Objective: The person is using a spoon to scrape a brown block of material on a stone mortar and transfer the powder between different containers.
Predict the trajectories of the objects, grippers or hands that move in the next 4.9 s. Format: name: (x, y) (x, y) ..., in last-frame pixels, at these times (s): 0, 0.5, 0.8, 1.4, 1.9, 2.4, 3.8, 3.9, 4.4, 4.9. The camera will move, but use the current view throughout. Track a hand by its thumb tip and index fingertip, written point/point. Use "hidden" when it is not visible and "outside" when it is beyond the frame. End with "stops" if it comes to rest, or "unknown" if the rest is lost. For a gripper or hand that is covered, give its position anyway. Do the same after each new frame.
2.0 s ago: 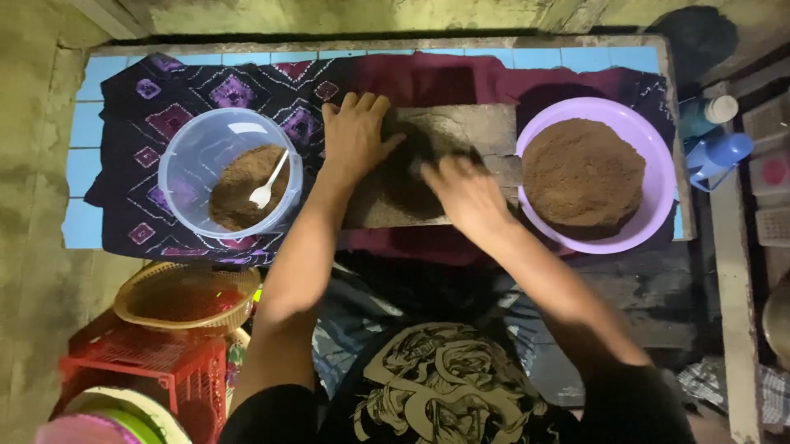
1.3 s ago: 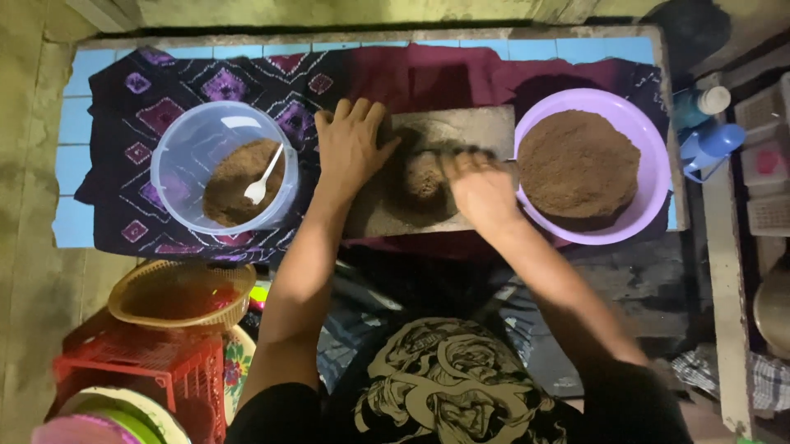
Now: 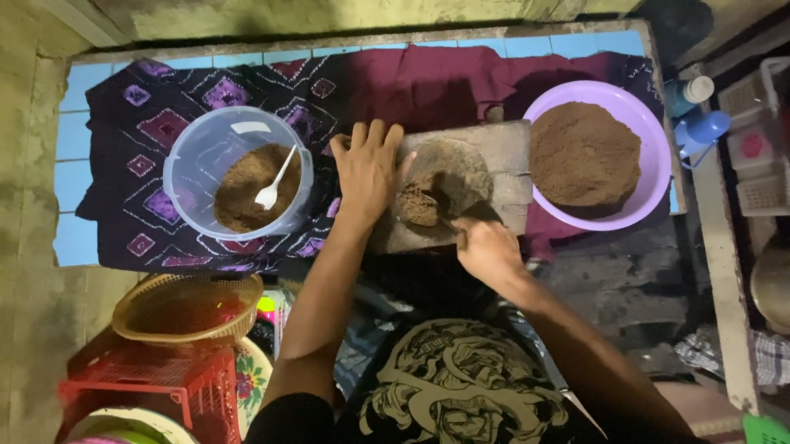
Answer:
metal spoon: (447, 222) (441, 213) (442, 214) (437, 220) (453, 191) (473, 155) (629, 137) (644, 140) (626, 173) (648, 127)
rectangular stone mortar: (449, 187) (446, 183) (448, 181) (448, 180) (443, 172) (437, 146) stops
left hand: (410, 157)/(394, 144) (410, 149)/(392, 134) (408, 148)/(392, 135) (409, 150)/(393, 134) (409, 145)/(392, 124) (402, 121)/(390, 98) (526, 105)/(567, 90) (543, 105)/(572, 90) (561, 144)/(576, 114) (554, 147)/(579, 118)
right hand: (465, 238)/(455, 238) (466, 232)/(454, 227) (467, 226)/(454, 223) (467, 217)/(453, 218) (484, 195)/(469, 191) (509, 161)/(490, 156) (684, 150)/(658, 139) (694, 154)/(671, 145) (653, 203)/(650, 187) (661, 162)/(661, 136)

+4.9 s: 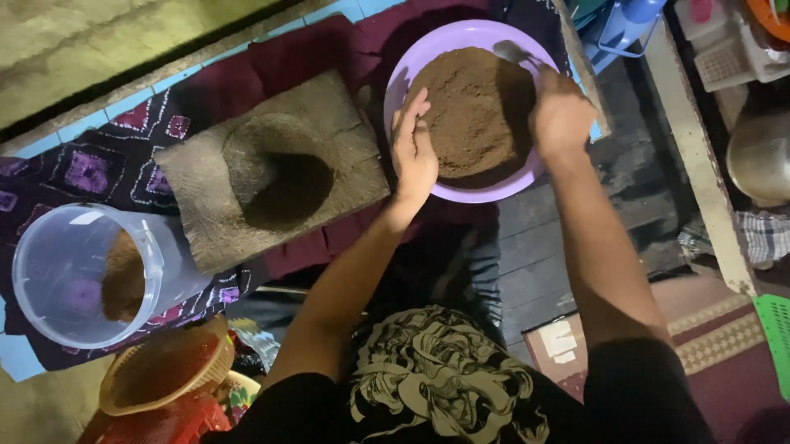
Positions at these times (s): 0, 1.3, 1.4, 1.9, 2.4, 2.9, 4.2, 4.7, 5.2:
metal spoon: (527, 60) (413, 119) (377, 131) (300, 148) (286, 228) (306, 203) (304, 196) (311, 194) (296, 227)
rectangular stone mortar: (273, 170) (273, 170) (273, 170) (289, 166) (296, 197) (300, 210) (298, 220) stops
left hand: (415, 129)/(422, 93) (271, 121)/(279, 76) (237, 136)/(252, 93) (248, 148)/(215, 125) (249, 178)/(221, 164) (255, 192)/(228, 181) (255, 198)/(227, 196) stops
right hand: (552, 96)/(543, 67) (464, 134)/(436, 124) (429, 140)/(402, 133) (343, 162)/(326, 150) (312, 250)/(298, 241) (332, 212)/(326, 206) (331, 209)/(336, 210) (334, 208)/(341, 207) (323, 243)/(322, 238)

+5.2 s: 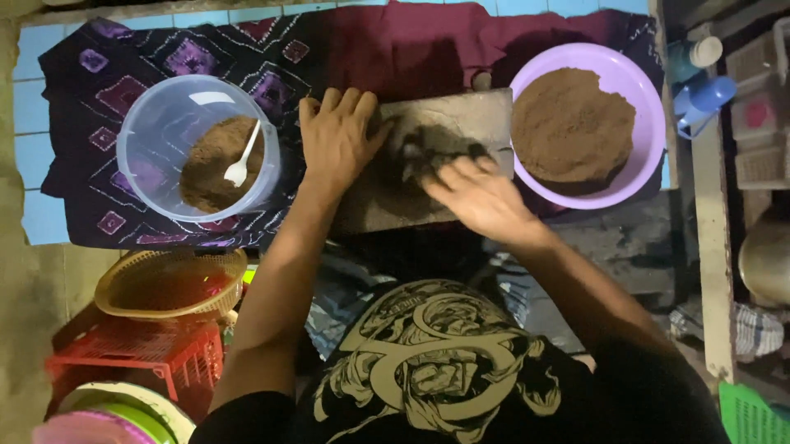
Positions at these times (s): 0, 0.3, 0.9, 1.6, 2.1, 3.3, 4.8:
metal spoon: (417, 169) (443, 158) (429, 189) (416, 203) (439, 167) (471, 101) (635, 127)
rectangular stone mortar: (425, 162) (425, 161) (427, 162) (425, 161) (419, 143) (412, 113) (412, 113)
left hand: (388, 127)/(368, 113) (388, 129)/(369, 113) (389, 123)/(371, 111) (390, 120)/(368, 109) (388, 108)/(366, 89) (368, 85)/(405, 61) (545, 128)/(568, 87)
right hand: (438, 191)/(436, 187) (470, 178)/(464, 181) (456, 216)/(441, 204) (448, 206)/(430, 202) (475, 165)/(452, 164) (513, 102)/(497, 105) (650, 170)/(653, 145)

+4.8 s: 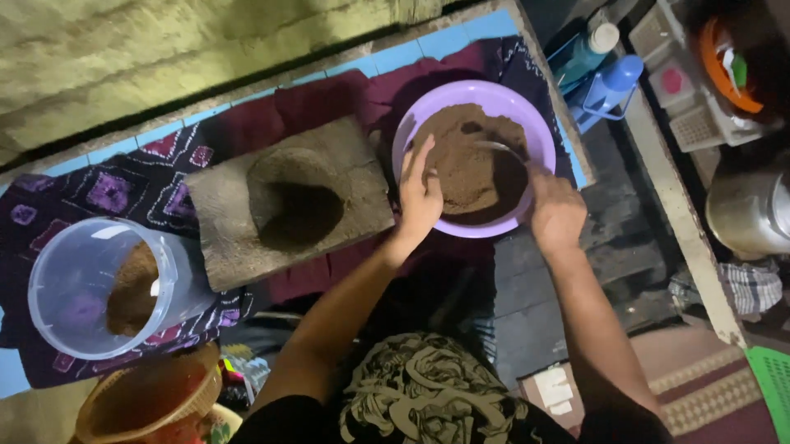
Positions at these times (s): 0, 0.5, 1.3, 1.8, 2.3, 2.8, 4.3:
metal spoon: (511, 150) (486, 183) (502, 154) (505, 179) (483, 199) (496, 179) (506, 157)
left hand: (429, 173)/(430, 135) (423, 181)/(437, 150) (426, 188)/(436, 151) (468, 104)/(457, 72) (395, 123)/(403, 123) (398, 126)/(405, 123) (412, 72)/(419, 61)
right hand: (538, 187)/(532, 163) (502, 195)/(513, 205) (528, 177)/(520, 161) (525, 203)/(522, 187) (514, 213)/(507, 199) (519, 197)/(521, 196) (535, 184)/(518, 173)

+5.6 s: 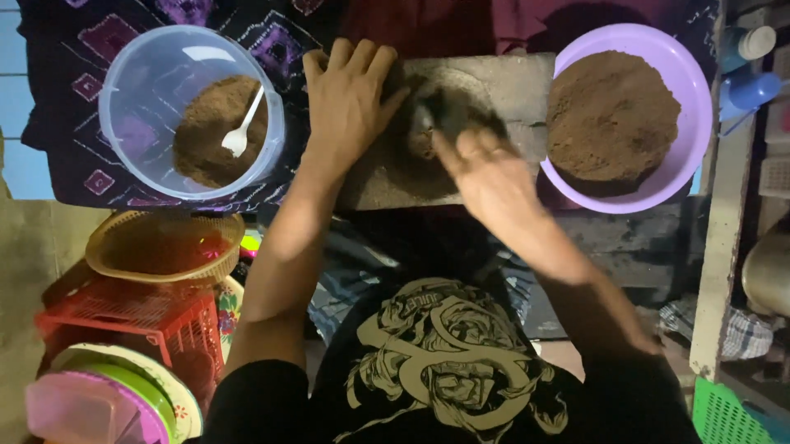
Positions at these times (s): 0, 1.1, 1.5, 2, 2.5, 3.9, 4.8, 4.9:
metal spoon: (427, 125) (435, 134) (450, 150) (463, 148) (435, 188) (453, 142) (503, 125) (505, 128)
rectangular stone mortar: (447, 132) (447, 152) (446, 156) (449, 159) (446, 158) (436, 111) stops
left hand: (403, 87)/(387, 61) (413, 99)/(402, 93) (410, 104)/(403, 94) (404, 111)/(402, 106) (416, 108)/(400, 98) (419, 64)/(402, 43) (373, 65)/(414, 37) (397, 76)/(443, 50)
right hand: (481, 164)/(444, 126) (486, 173)/(448, 140) (489, 175)/(458, 148) (479, 182)/(477, 185) (466, 217)/(448, 196) (490, 147)/(471, 143) (569, 136)/(546, 124) (569, 139)/(547, 128)

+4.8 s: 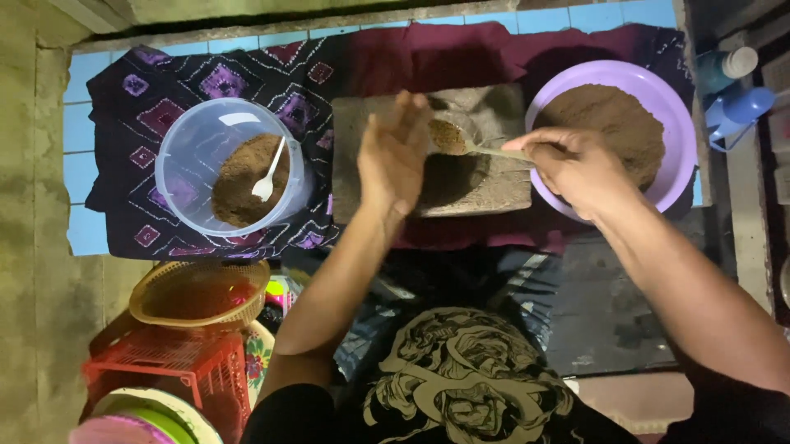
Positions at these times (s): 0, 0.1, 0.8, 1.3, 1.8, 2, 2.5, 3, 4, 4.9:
metal spoon: (481, 150) (484, 153) (647, 138) (655, 152) (673, 142) (674, 158) (640, 151) (646, 167) (523, 130) (437, 193)
rectangular stone mortar: (431, 152) (431, 152) (431, 152) (431, 152) (431, 152) (431, 152) (431, 152) (431, 152) (431, 152) (438, 185)
left hand: (372, 114)/(405, 90) (393, 121)/(431, 98) (521, 106)/(557, 91) (584, 169)/(601, 123) (552, 182)/(590, 154) (557, 176)/(594, 152) (558, 174)/(583, 146) (573, 175)/(591, 151) (420, 105)/(419, 88) (399, 142)/(392, 131)
right hand: (538, 154)/(518, 147) (540, 157)/(520, 150) (709, 156)/(685, 146) (682, 194)/(674, 180) (682, 186)/(691, 153) (683, 177)/(685, 162) (649, 186)/(644, 182) (654, 205)/(658, 195) (562, 153)/(544, 148) (488, 221)/(448, 197)

